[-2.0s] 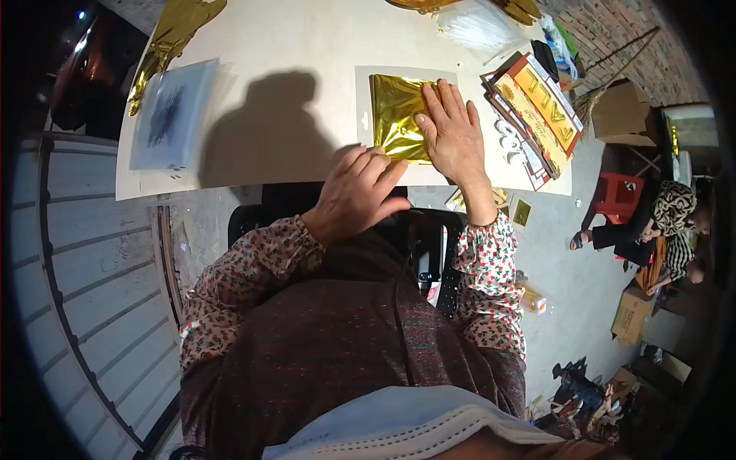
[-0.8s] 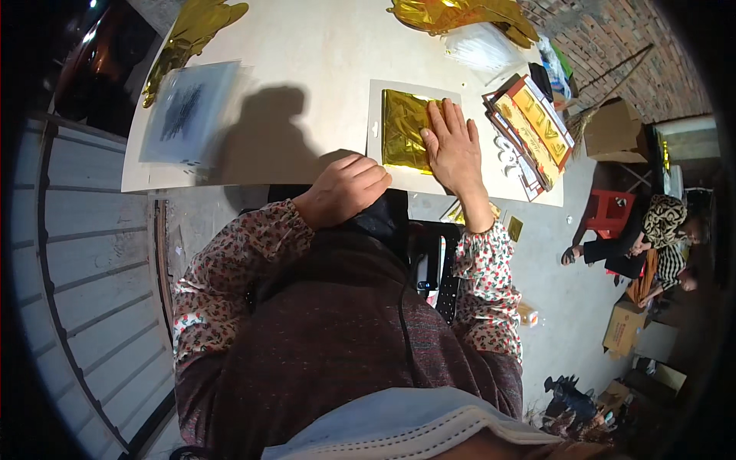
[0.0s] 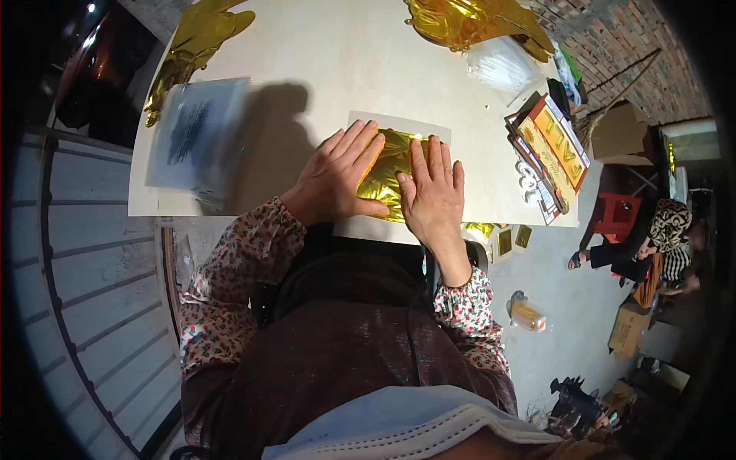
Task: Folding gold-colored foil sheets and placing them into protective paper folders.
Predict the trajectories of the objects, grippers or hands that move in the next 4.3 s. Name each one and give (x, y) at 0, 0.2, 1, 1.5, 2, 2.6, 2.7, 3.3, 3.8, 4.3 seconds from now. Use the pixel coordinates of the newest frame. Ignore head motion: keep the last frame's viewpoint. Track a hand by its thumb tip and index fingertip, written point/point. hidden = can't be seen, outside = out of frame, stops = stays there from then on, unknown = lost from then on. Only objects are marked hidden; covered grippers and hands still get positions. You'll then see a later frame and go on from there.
left hand: (382, 208)/(383, 138) (384, 211)/(382, 141) (383, 211)/(383, 138) (379, 219)/(387, 182) (381, 229)/(388, 219) (388, 231)/(398, 219) (389, 231)/(393, 220) (390, 227)/(392, 159) (397, 228)/(399, 162) unknown
right hand: (402, 174)/(419, 140) (408, 180)/(434, 145) (428, 170)/(447, 134) (399, 176)/(410, 137) (398, 178)/(410, 137) unknown

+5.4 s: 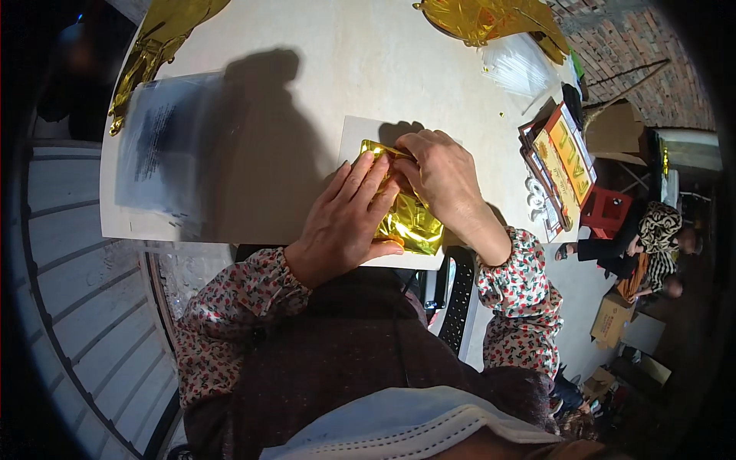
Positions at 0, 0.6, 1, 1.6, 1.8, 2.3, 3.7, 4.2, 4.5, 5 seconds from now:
folded gold foil sheet: (401, 201) (401, 199) (401, 199) (400, 199) (394, 197) (395, 197) (411, 191) (409, 188) (407, 187) (412, 185)
white backing card with hang hole: (397, 197) (397, 197) (398, 197) (396, 197) (394, 194) (395, 197) (406, 196) (405, 192) (404, 190) (407, 186)
right hand: (400, 160)/(403, 146) (396, 162)/(401, 153) (397, 158)/(404, 156) (429, 142)/(423, 128) (400, 194)/(413, 144) (400, 199)/(430, 144) unknown

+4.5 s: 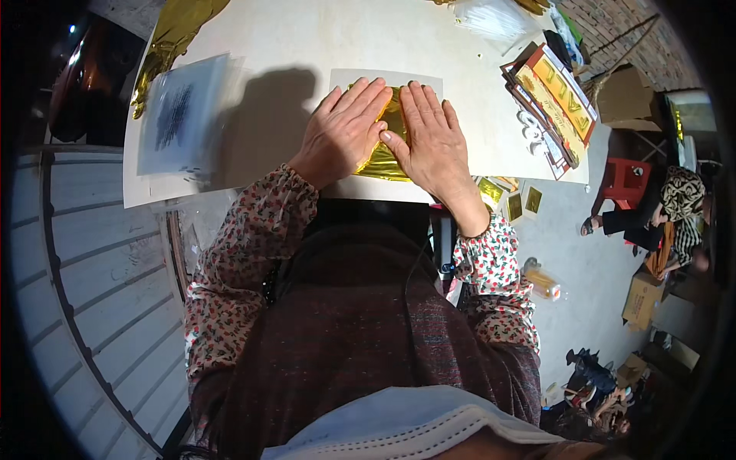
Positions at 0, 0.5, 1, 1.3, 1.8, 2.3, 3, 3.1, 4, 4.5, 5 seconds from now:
folded gold foil sheet: (386, 131) (395, 132) (392, 140) (388, 149) stops
white backing card with hang hole: (384, 135) (390, 134) (383, 143) (379, 151) stops
left hand: (378, 124)/(387, 92) (385, 123)/(388, 90) (377, 130)/(388, 97) (374, 138)/(386, 104) (372, 139)/(385, 106) (375, 141)/(385, 105) (375, 140)/(385, 104) (373, 139)/(387, 103) (373, 139)/(383, 104) (371, 142)/(382, 107) (370, 144)/(382, 108)
right hand: (384, 133)/(408, 88) (434, 138)/(461, 109) (425, 198)/(417, 204) (432, 190)/(412, 196) (418, 196)/(412, 199) (411, 189)/(416, 198) (413, 188)/(408, 197) (413, 186)/(408, 196) (420, 186)/(409, 201) (446, 183)/(433, 203) (419, 157)/(416, 177)

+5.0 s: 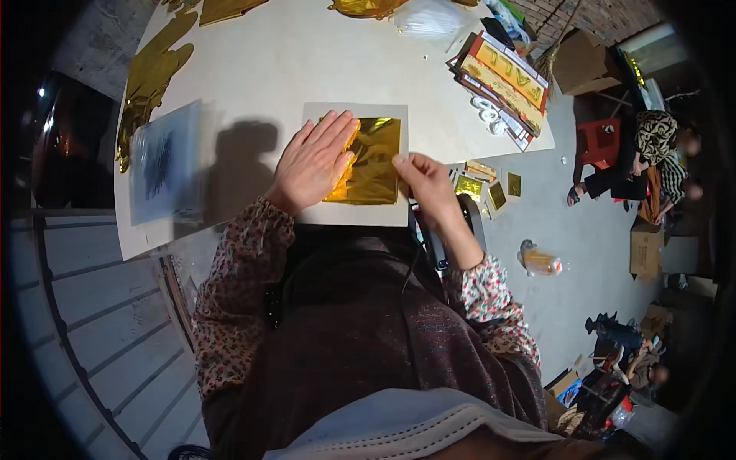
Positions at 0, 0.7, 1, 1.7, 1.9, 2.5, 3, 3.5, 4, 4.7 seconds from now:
folded gold foil sheet: (362, 160) (366, 157) (410, 141) (401, 117) (427, 110) (453, 140) (455, 142) (461, 160) (478, 137) (432, 182)
white backing card with hang hole: (354, 163) (360, 161) (403, 143) (394, 120) (421, 111) (446, 140) (450, 142) (454, 162) (472, 137) (429, 188)
clear plastic sleeve with printed text: hidden hidden hidden (180, 155) (211, 146) (307, 148) (305, 108) (308, 140) (332, 141) (314, 150)
left hand: (348, 156)/(353, 122) (344, 139)/(343, 101) (223, 147)/(214, 124) (175, 161)/(173, 155) (214, 145)/(209, 140) (316, 115)/(311, 84) (316, 63)/(315, 63) (323, 169)/(325, 165) (326, 108)/(339, 95) (343, 204)/(349, 191)
right hand: (394, 157)/(395, 175) (385, 155)/(386, 154) (428, 147)/(429, 142) (422, 126)/(419, 118) (444, 122)/(442, 114) (469, 152)/(467, 145) (474, 155)/(471, 147) (479, 171)/(476, 161) (495, 155)/(494, 146) (447, 173)/(449, 172)

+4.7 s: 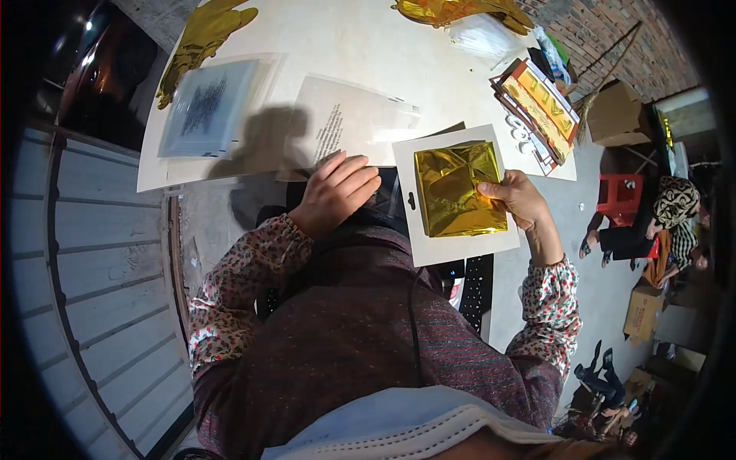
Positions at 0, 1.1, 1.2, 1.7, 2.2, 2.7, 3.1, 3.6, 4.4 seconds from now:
folded gold foil sheet: (460, 189) (454, 169) (454, 169) (458, 169) (457, 174) (457, 174) (453, 172) stops
white backing card with hang hole: (457, 194) (448, 169) (448, 169) (453, 170) (452, 174) (451, 174) (448, 174) (449, 169) (444, 169)
clear plastic sleeve with printed text: (351, 129) (365, 123) (365, 123) (371, 121) (372, 121) (367, 129) (361, 131) stops
left hand: (368, 190)/(377, 178) (367, 201)/(379, 193) (366, 200)/(379, 193) (368, 203)/(383, 196) (362, 202)/(376, 195) (366, 208)/(379, 199) (361, 211)/(376, 202) (364, 208)/(379, 196) (373, 209)/(388, 200)
right hand: (477, 182)/(479, 183) (470, 179)/(468, 173) (469, 180)/(467, 174) (473, 181)/(471, 179) (472, 187)/(471, 181) (471, 185)/(470, 178) (471, 178)/(470, 175) (471, 176)/(467, 172) (466, 176)/(464, 169)

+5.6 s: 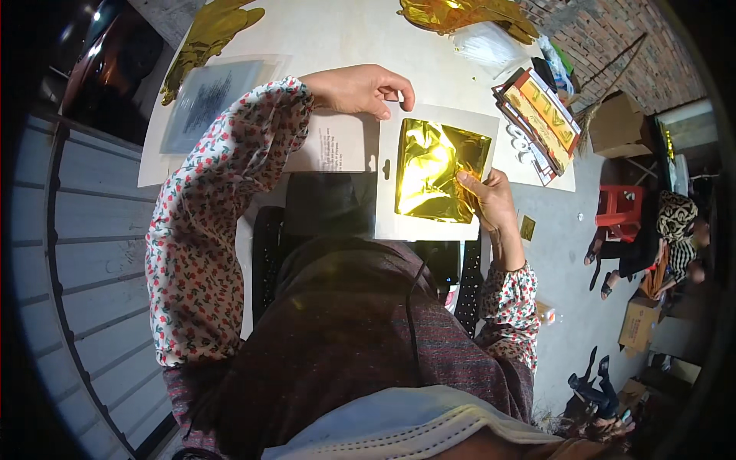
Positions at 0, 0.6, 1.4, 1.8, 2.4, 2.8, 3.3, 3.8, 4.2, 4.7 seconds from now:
folded gold foil sheet: (440, 170) (434, 167) (433, 152) (428, 146) (418, 139) (415, 139) (414, 139) (402, 142) (393, 144) (416, 143)
white backing card with hang hole: (436, 172) (428, 169) (428, 156) (423, 150) (412, 142) (409, 142) (409, 142) (398, 144) (388, 149) (409, 147)
clear plastic sleeve with printed text: (336, 156) (328, 155) (335, 143) (330, 137) (316, 142) (311, 147) (311, 148) (325, 130) (334, 135) (360, 138)
left hand: (387, 118)/(407, 110) (382, 114)/(392, 110) (393, 91)/(407, 83) (385, 92)/(386, 89) (348, 98)/(364, 96) (350, 139)/(358, 134) (351, 157)/(354, 155) (368, 165)/(377, 152) (377, 169)/(367, 103) (404, 162)/(388, 105)
right hand: (458, 174)/(455, 166) (451, 170)/(448, 164) (450, 160)/(448, 154) (445, 151)/(443, 151) (435, 139)/(436, 143) (433, 140)/(432, 141) (431, 138)/(432, 137) (422, 143)/(421, 148) (412, 143)/(412, 145) (431, 140)/(442, 139)

